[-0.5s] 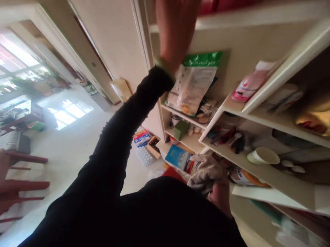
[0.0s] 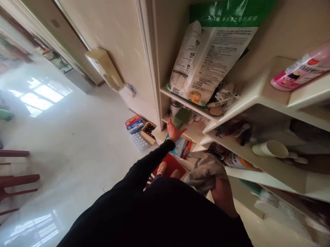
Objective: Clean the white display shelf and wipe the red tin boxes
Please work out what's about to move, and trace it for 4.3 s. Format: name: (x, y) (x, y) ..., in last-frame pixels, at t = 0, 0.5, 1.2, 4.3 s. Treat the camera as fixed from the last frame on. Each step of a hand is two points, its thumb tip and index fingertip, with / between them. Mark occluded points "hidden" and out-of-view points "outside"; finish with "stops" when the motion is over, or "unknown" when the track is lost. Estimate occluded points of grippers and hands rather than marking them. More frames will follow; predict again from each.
green tin box: (181, 118) (178, 114) hidden (224, 124)
beige cleaning cloth: hidden (206, 172) (177, 131) (242, 143)
left hand: (187, 126)/(171, 118) (181, 121)/(172, 114) (178, 140)/(170, 122) (227, 142)/(198, 79)

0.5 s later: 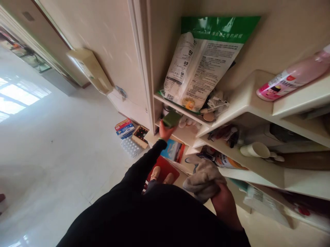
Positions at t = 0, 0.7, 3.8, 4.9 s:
green tin box: (172, 119) hidden (227, 137) hidden
beige cleaning cloth: (203, 178) (174, 139) (241, 153) hidden
left hand: (175, 126)/(166, 119) (174, 147)/(165, 129) (229, 154)/(200, 91) unknown
right hand: (215, 176)/(204, 168) (171, 155)/(165, 140) (232, 150)/(230, 132) unknown

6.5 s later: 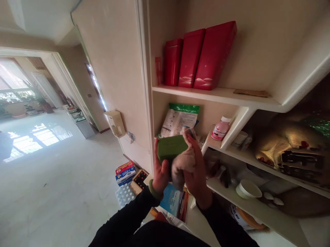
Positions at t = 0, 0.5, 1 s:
green tin box: (172, 150) (175, 153) (179, 155)
beige cleaning cloth: (184, 163) (183, 187) (195, 170)
right hand: (183, 161)/(189, 138) (192, 169)/(185, 162) (191, 154)/(189, 139)

